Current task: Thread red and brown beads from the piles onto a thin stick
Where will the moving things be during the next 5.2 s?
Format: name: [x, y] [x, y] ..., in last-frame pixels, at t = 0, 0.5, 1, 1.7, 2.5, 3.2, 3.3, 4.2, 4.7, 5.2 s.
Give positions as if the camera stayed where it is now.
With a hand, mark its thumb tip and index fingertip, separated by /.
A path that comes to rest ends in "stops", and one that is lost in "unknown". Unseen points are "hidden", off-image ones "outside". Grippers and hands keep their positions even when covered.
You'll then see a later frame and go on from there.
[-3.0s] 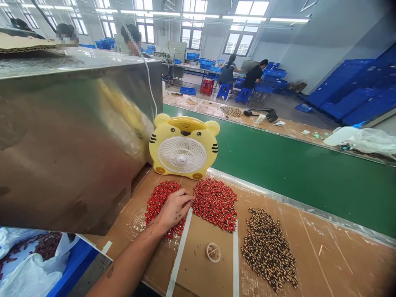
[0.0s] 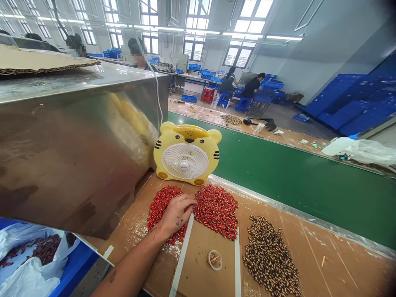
red bead: hidden hidden [212, 233] [211, 233] [213, 233] [214, 240] [215, 240] [214, 242] stops
left hand: [193, 205]/[201, 206] [197, 210]/[203, 211] [210, 237]/[214, 236] [210, 235]/[214, 235] [211, 235]/[216, 235] [213, 241]/[217, 242] [213, 242]/[218, 242] [212, 244]/[218, 245] stops

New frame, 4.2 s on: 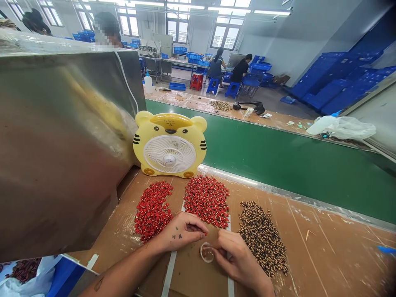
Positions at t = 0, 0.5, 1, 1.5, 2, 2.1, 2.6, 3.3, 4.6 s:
thin wooden stick: [208, 248] [208, 249] [213, 248] [219, 237] [216, 237] [216, 237] [211, 253] stops
right hand: [214, 247]/[221, 260] [213, 247]/[219, 258] [220, 245]/[224, 255] [230, 239]/[229, 246] [226, 240]/[225, 247] [225, 241]/[224, 247] [218, 248]/[228, 260] [246, 226]/[241, 226] [213, 235]/[212, 235]

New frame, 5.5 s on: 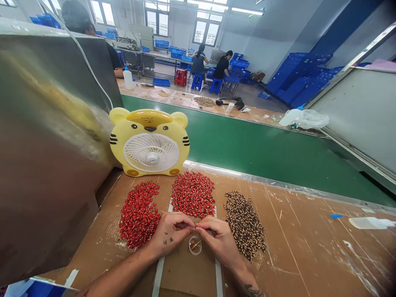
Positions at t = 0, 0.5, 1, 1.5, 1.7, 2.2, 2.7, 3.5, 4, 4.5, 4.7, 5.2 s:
thin wooden stick: [196, 244] [196, 244] [196, 244] [197, 242] [197, 244] [196, 245] [195, 245] [194, 245] [203, 230] [202, 229] [199, 245] [196, 245]
red bead: [194, 228] [209, 217] hidden hidden hidden hidden hidden hidden hidden hidden hidden hidden
red bead: hidden hidden hidden hidden hidden hidden [183, 216] [190, 224] [193, 229] stops
left hand: [192, 228]/[195, 230] [179, 211]/[183, 207] [157, 204]/[161, 209] [170, 201]/[175, 204] [176, 208]/[182, 210] [158, 200]/[165, 201] [183, 216]/[186, 216] [192, 226]/[192, 223] [194, 232]/[195, 229] [194, 231]/[195, 228] stops
right hand: [197, 228]/[194, 231] [209, 215]/[208, 218] [210, 211]/[210, 215] [201, 241]/[200, 241] [200, 243]/[198, 246] [200, 245]/[199, 249] [199, 246]/[199, 249] [201, 241]/[202, 248] [213, 230]/[212, 235] [212, 230]/[211, 235] [204, 241]/[208, 246] [232, 216]/[229, 215]

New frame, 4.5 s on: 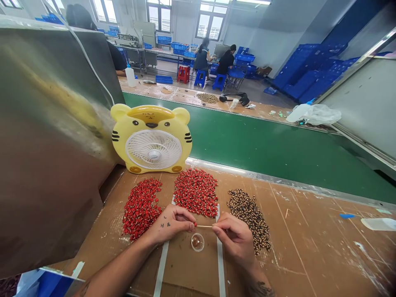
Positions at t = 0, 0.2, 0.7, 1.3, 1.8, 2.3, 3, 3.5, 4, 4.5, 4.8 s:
thin wooden stick: [205, 226] [201, 242] [198, 242] stops
red bead: [196, 225] [195, 224] [195, 223] [195, 223] [195, 222] [194, 221] [199, 225] [198, 223] [198, 223] [207, 214] hidden
brown and gold bead: hidden hidden hidden hidden [233, 212] [234, 208] [201, 224] [200, 223] [199, 223] hidden hidden
left hand: [196, 227]/[197, 225] [196, 227]/[196, 223] [196, 225]/[195, 222] [195, 225]/[194, 222] [196, 225]/[195, 223] [195, 223]/[194, 221] [201, 228]/[201, 225] [198, 225]/[200, 223] [199, 224]/[199, 224] [194, 210]/[199, 211] [181, 197]/[186, 195]
right hand: [215, 227]/[214, 232] [207, 238]/[211, 243] [236, 214]/[232, 213] [234, 215]/[230, 218] [236, 214]/[233, 215] [234, 209]/[231, 209] [203, 227]/[199, 226] [202, 225]/[198, 225] [201, 224]/[198, 227] [208, 217]/[205, 216] [210, 221]/[206, 221]

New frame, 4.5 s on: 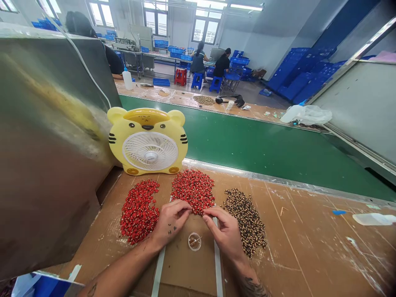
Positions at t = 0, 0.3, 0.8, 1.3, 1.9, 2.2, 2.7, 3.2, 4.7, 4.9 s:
thin wooden stick: [195, 241] [195, 241] [196, 240] [195, 241] [192, 240] [193, 241] [202, 229] [200, 226] [194, 240] [194, 240]
red bead: hidden hidden hidden hidden [183, 214] [186, 222] [190, 224] [192, 226] [190, 222] [190, 219]
left hand: [191, 210]/[196, 211] [178, 197]/[183, 196] [158, 204]/[164, 207] [171, 205]/[178, 206] [182, 216]/[186, 214] [186, 225]/[186, 224] [192, 225]/[193, 222] [192, 229]/[194, 226] [192, 224]/[191, 222] [192, 223]/[191, 219]
right hand: [205, 217]/[202, 216] [206, 220]/[203, 220] [199, 239]/[200, 241] [197, 241]/[200, 243] [196, 236]/[201, 243] [196, 236]/[203, 243] [211, 226]/[213, 235] [209, 223]/[211, 232] [222, 205]/[221, 207] [220, 207]/[216, 209]

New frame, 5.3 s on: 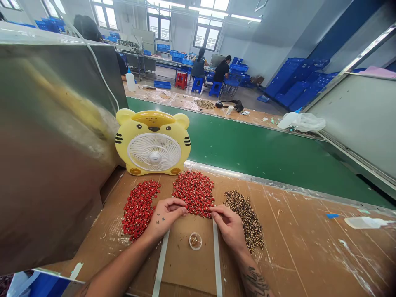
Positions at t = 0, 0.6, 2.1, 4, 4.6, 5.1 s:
red bead: [187, 209] [185, 207] [191, 216] hidden hidden hidden
brown and gold bead: [210, 210] hidden [193, 215] hidden hidden hidden
left hand: [188, 210]/[186, 207] [186, 207]/[185, 204] [194, 217]/[193, 216] [165, 218]/[169, 220] [164, 219]/[169, 226] [164, 219]/[166, 225]
right hand: [211, 212]/[207, 213] [196, 213]/[195, 213] [194, 215]/[194, 218] [201, 235]/[201, 242] [199, 235]/[200, 238] [198, 235]/[197, 233]

